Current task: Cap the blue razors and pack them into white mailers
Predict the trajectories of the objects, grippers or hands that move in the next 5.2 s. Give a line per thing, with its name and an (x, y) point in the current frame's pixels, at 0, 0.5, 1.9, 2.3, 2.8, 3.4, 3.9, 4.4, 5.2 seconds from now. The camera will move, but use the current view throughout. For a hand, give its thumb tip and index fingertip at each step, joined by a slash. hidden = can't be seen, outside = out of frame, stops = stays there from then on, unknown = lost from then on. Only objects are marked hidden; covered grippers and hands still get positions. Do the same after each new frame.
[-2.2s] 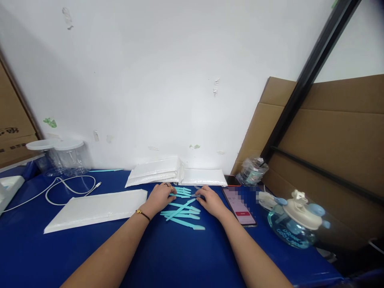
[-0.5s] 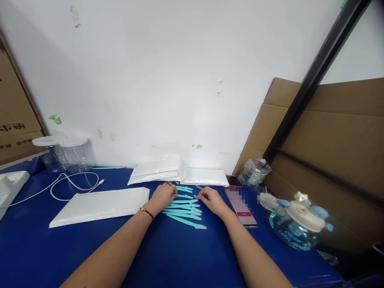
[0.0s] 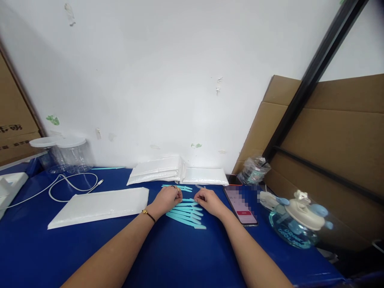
bunch of blue razors: (185, 211) (185, 211) (185, 211) (185, 211) (185, 211) (187, 215) (186, 241) (189, 270) outside
left hand: (181, 198)/(180, 199) (177, 192)/(179, 189) (183, 196)/(182, 198) (179, 191)/(182, 187) (184, 198)/(187, 193) (186, 199)/(185, 185) (185, 236)/(186, 214) (182, 250)/(184, 238) (201, 228)/(198, 234)
right hand: (199, 198)/(196, 200) (208, 192)/(203, 191) (198, 198)/(196, 198) (199, 193)/(195, 190) (202, 193)/(198, 191) (195, 194)/(193, 188) (190, 238)/(185, 216) (192, 250)/(187, 240) (172, 221)/(176, 225)

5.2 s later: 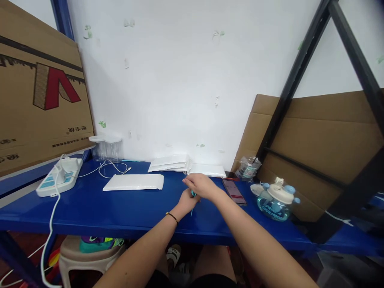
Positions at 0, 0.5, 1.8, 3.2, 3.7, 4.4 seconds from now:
white bubble mailer: (134, 182) (134, 182) (180, 183) (190, 181) (183, 193) (206, 168)
bunch of blue razors: (193, 196) (194, 199) (210, 140) hidden hidden hidden
left hand: (202, 194)/(200, 199) (204, 202)/(195, 207) (182, 165)/(193, 162) (189, 175)/(193, 172) (192, 182)/(199, 186) (183, 171)/(190, 177)
right hand: (184, 179)/(186, 184) (194, 193)/(189, 195) (209, 131)/(206, 139) (200, 153)/(198, 147) (206, 173)/(203, 176) (216, 161)/(217, 160)

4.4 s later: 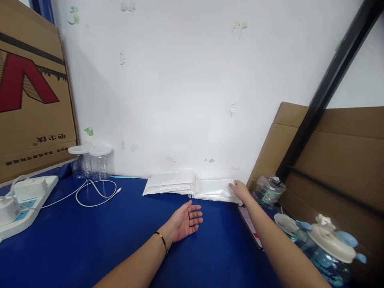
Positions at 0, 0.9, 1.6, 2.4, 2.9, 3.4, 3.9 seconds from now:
white bubble mailer: (170, 179) (185, 204) (191, 201) (177, 178) (130, 200) (117, 216) (117, 216)
bunch of blue razors: hidden hidden (218, 228) (204, 230) (201, 232) (207, 235) (205, 226)
left hand: (191, 200)/(199, 208) (175, 189)/(169, 185) (188, 184)/(176, 174) (183, 153)/(173, 141) (166, 211)/(171, 183) (190, 221)/(191, 207) (193, 213)/(192, 216)
right hand: (230, 183)/(230, 180) (214, 225)/(206, 211) (207, 230)/(206, 209) (211, 235)/(205, 216) (207, 243)/(205, 215) (214, 220)/(209, 210) (214, 214)/(209, 207)

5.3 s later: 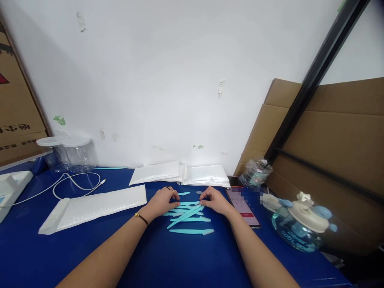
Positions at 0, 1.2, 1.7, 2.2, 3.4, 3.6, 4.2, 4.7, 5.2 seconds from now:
blue razor: (192, 219) (192, 219) (192, 219) (192, 219) (192, 219) (192, 219) (192, 219) (192, 219) (187, 210)
left hand: (179, 202)/(178, 201) (189, 209)/(185, 209) (171, 196)/(175, 193) (185, 204)/(181, 207) (177, 204)/(175, 200) (176, 206)/(173, 206) (170, 214)/(168, 212) (175, 198)/(175, 195) (183, 207)/(181, 210)
right hand: (201, 201)/(201, 200) (204, 209)/(205, 208) (203, 198)/(205, 196) (197, 204)/(199, 204) (199, 208)/(201, 205) (198, 212)/(200, 210) (195, 204)/(194, 204) (202, 198)/(203, 197) (199, 211)/(201, 210)

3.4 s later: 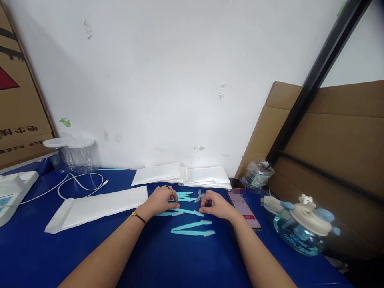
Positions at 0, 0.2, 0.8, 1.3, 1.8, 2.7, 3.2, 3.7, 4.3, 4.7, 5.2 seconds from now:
blue razor: (192, 225) (192, 225) (192, 225) (192, 225) (188, 211) hidden hidden hidden hidden hidden hidden
left hand: (178, 205)/(176, 201) (177, 207)/(175, 207) (171, 215)/(169, 212) (176, 199)/(176, 195) (184, 208)/(182, 211) (190, 229)/(188, 223) (183, 202)/(183, 206) (184, 196)/(182, 200) (185, 198)/(182, 202) stops
right hand: (201, 209)/(203, 207) (199, 214)/(201, 212) (196, 205)/(196, 205) (203, 199)/(204, 199) (200, 213)/(202, 212) (209, 236)/(209, 228) (209, 199)/(209, 196) (209, 193)/(206, 192) (205, 191)/(205, 195) stops

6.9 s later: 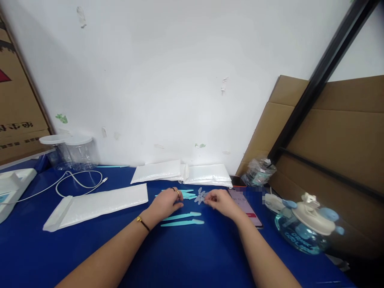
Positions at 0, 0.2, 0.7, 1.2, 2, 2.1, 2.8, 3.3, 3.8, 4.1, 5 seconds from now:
blue razor: hidden hidden hidden (187, 192) (186, 214) stops
left hand: (182, 205)/(182, 202) (173, 194)/(175, 191) (172, 192)/(172, 194) (177, 192)/(175, 195) (177, 205)/(177, 203) (175, 201)/(176, 198) (179, 199)/(178, 198) (183, 203)/(182, 201) (178, 200)/(179, 199) (178, 199)/(176, 202) (176, 197)/(177, 199)
right hand: (206, 203)/(205, 204) (209, 201)/(207, 199) (207, 194)/(206, 196) (206, 193)/(206, 190) (206, 203)/(202, 202) (206, 205)/(203, 205) (203, 202)/(202, 201) (198, 205)/(197, 204) (203, 199)/(198, 197) (202, 205)/(199, 206) (205, 192)/(206, 192)

